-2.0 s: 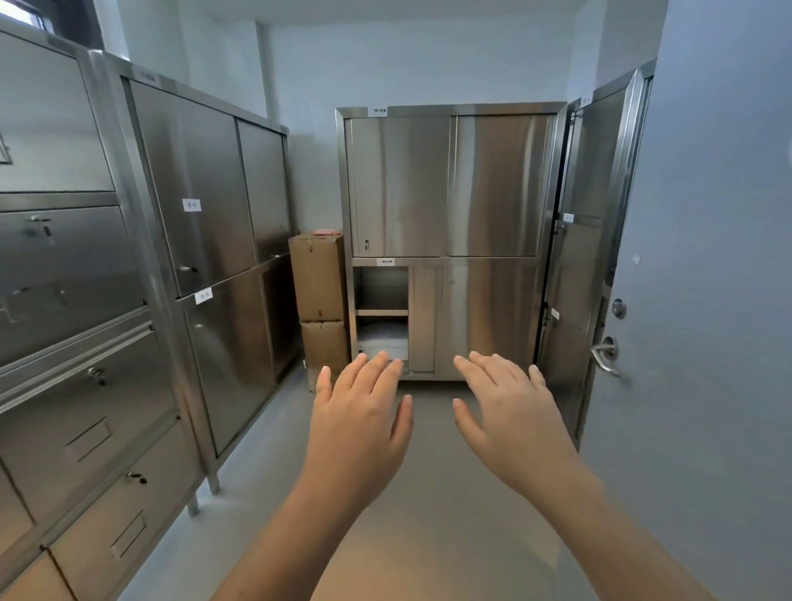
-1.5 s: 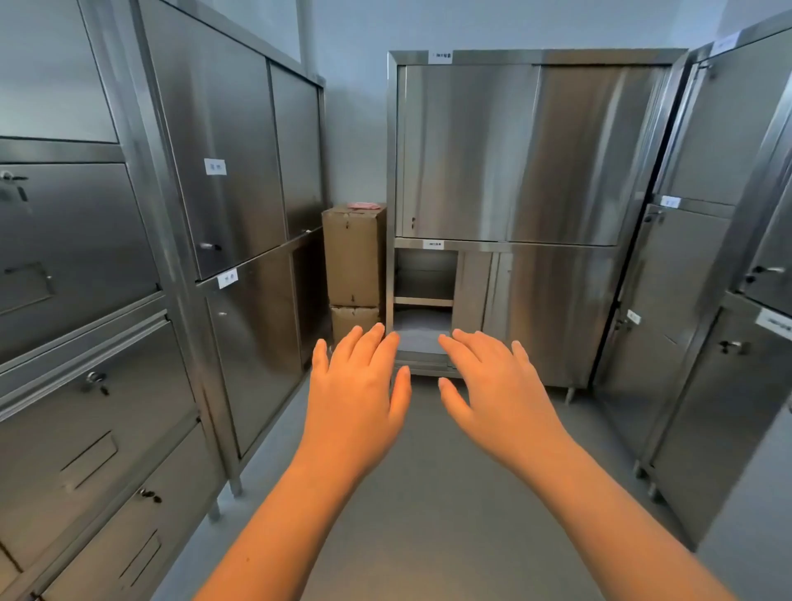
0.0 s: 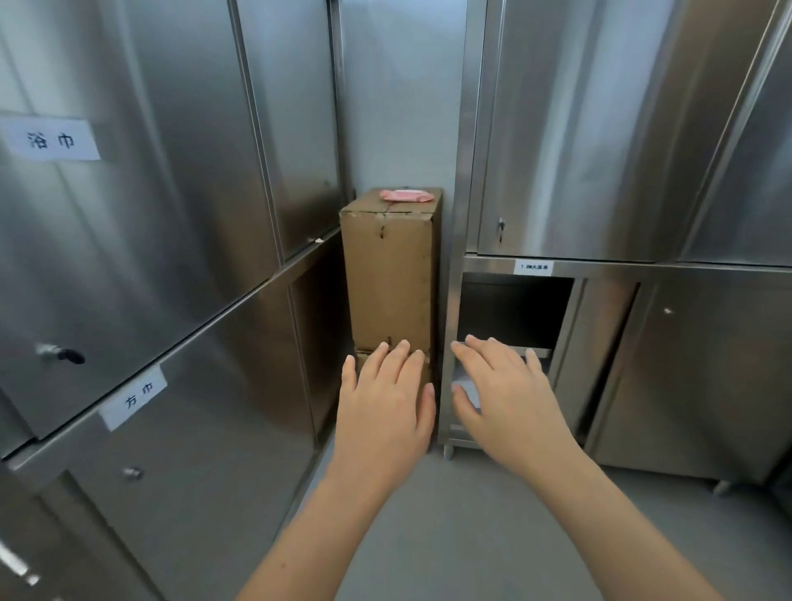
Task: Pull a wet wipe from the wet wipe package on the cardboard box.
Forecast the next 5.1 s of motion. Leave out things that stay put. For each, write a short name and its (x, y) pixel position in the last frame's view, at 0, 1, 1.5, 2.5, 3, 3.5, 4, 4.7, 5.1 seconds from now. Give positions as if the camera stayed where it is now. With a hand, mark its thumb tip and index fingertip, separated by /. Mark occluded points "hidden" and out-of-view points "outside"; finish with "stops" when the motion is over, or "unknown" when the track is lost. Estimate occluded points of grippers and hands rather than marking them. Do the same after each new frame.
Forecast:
left hand: (423, 392)/(419, 364) (404, 227)/(402, 215) (401, 210)/(399, 201) (398, 183)/(400, 178) (400, 189)/(403, 184) stops
right hand: (449, 377)/(446, 332) (411, 222)/(410, 205) (405, 214)/(405, 201) (401, 190)/(402, 184) (401, 192)/(398, 190) stops

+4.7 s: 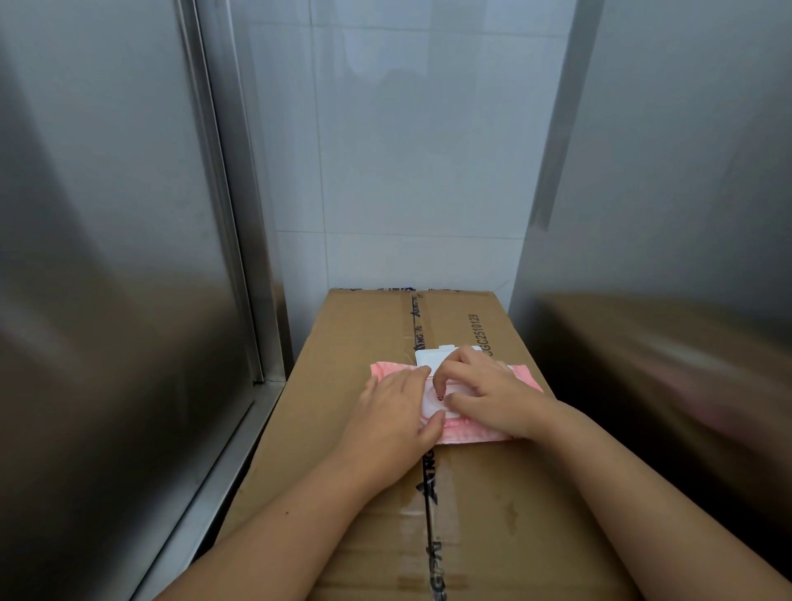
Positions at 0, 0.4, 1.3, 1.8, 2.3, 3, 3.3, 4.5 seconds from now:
left hand: (443, 399)/(434, 356) (443, 399)/(433, 353) (443, 400)/(434, 355) (443, 400)/(433, 355) (445, 399)/(439, 351) (448, 391)/(454, 365) (453, 381)/(467, 379) (444, 377)/(460, 380)
right hand: (443, 394)/(436, 396) (452, 395)/(430, 386) (427, 392)/(435, 396) (433, 392)/(438, 397) (445, 383)/(448, 391) (505, 361)/(486, 364) stops

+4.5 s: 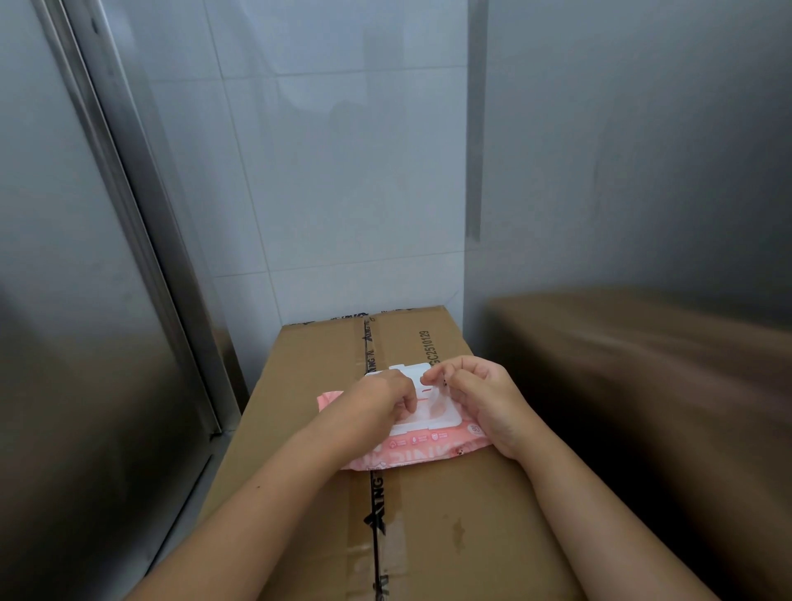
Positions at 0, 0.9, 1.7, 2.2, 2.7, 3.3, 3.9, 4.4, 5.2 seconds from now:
pink wet wipe package: (412, 427) (412, 426) (409, 427) (410, 427) (402, 426) (397, 425) (397, 429) (432, 426) (432, 426)
white wet wipe: hidden (406, 395) (402, 400) (405, 389) (333, 354) (320, 389) (331, 396) (300, 405) (378, 555)
left hand: (392, 400)/(410, 401) (376, 383)/(397, 388) (409, 396)/(407, 386) (390, 361)/(389, 368) (322, 290)/(322, 300) (302, 332)/(304, 340) (321, 342)/(322, 349) (259, 313)/(268, 325) (362, 522)/(329, 448)
right hand: (445, 377)/(426, 382) (444, 375)/(426, 378) (443, 375)/(424, 380) (443, 379)/(426, 387) (437, 377)/(424, 387) (392, 420)/(386, 410) (386, 433)/(377, 425) (314, 410)/(308, 378) (407, 521)/(423, 539)

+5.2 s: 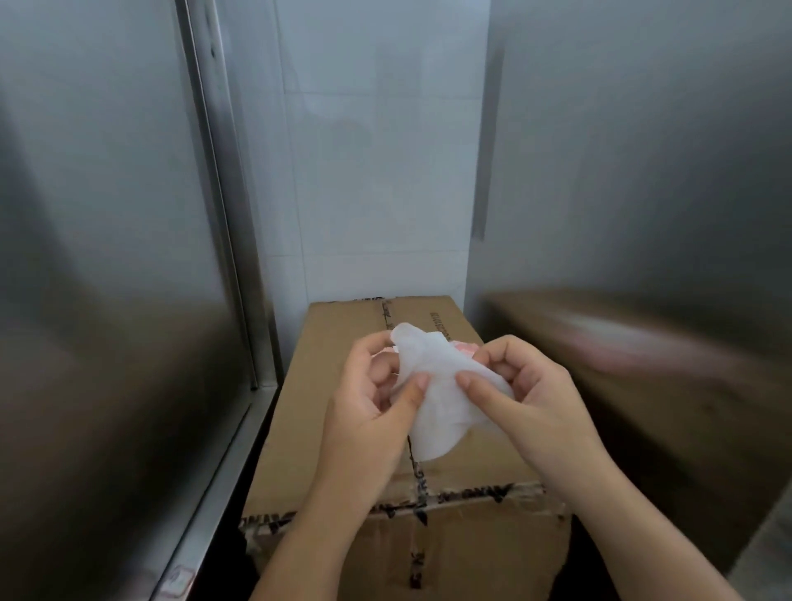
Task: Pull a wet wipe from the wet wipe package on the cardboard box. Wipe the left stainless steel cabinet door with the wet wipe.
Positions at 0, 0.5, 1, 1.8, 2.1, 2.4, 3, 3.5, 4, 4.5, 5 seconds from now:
white wet wipe: (438, 390) (529, 504) outside outside outside outside outside outside outside hidden hidden
left hand: (429, 372)/(411, 331) (498, 447)/(504, 446) (757, 562)/(782, 571) outside outside outside outside outside outside outside outside
right hand: (453, 376)/(465, 380) (515, 453)/(500, 459) outside outside outside outside outside outside unknown

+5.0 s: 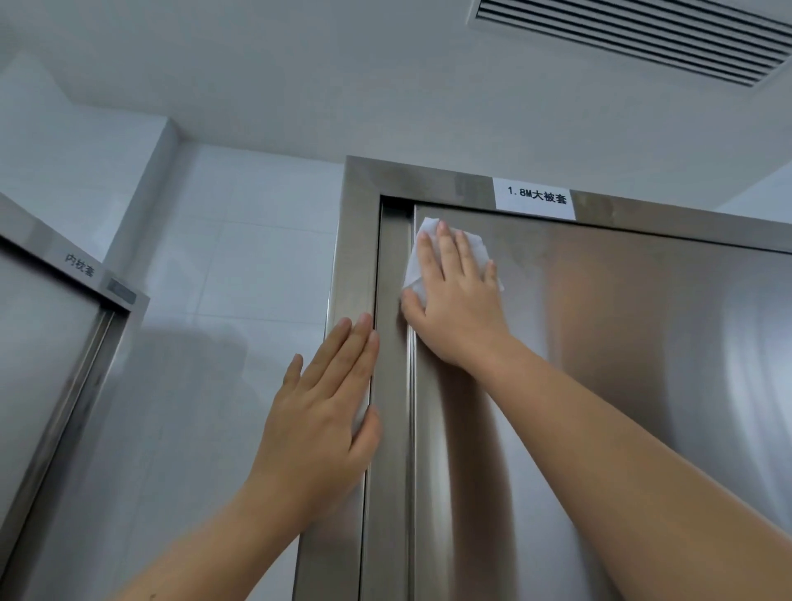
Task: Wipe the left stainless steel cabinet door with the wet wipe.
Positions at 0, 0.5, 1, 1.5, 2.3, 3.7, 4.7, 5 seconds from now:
white wet wipe: (445, 263) (450, 262) (448, 242) (447, 252) (434, 283) (431, 236) (433, 434) (434, 529)
left hand: (375, 401)/(373, 329) (373, 401)/(375, 328) (375, 401)/(375, 326) (374, 402)/(373, 328) (372, 402)/(374, 328) (372, 406)/(365, 337) (353, 552)/(345, 459) outside/(342, 531)
right hand: (410, 285)/(426, 227) (406, 256)/(428, 216) (402, 252)/(411, 203) (388, 267)/(409, 220) (398, 305)/(400, 250) (391, 259)/(410, 212) (395, 469)/(409, 402) (398, 584)/(408, 499)

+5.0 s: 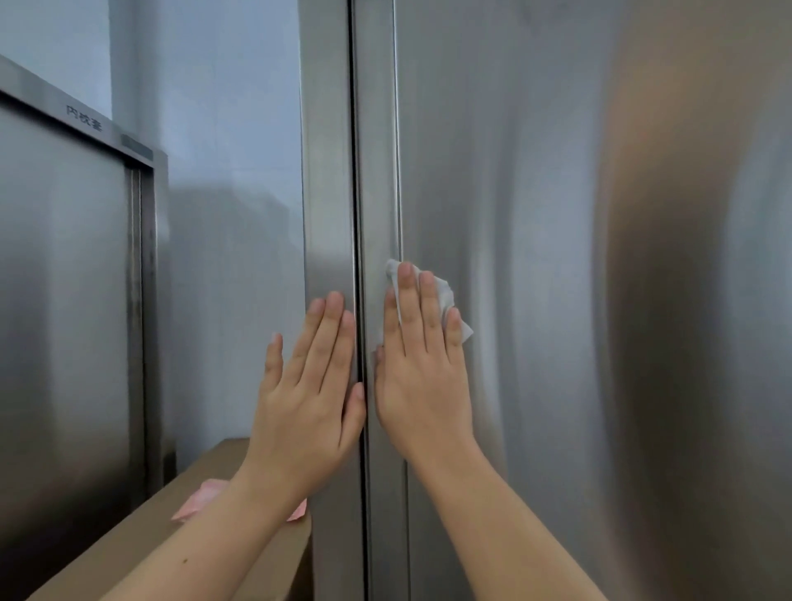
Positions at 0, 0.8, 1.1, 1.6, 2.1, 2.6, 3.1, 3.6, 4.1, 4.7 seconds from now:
white wet wipe: (423, 305) (425, 451) (424, 540) outside outside outside outside outside outside outside
left hand: (355, 371)/(340, 304) (357, 490)/(342, 423) (354, 552)/(346, 484) outside/(344, 539) outside/(346, 549) stops
right hand: (393, 342)/(401, 285) (392, 480)/(406, 425) (393, 567)/(416, 506) outside outside outside outside outside outside outside

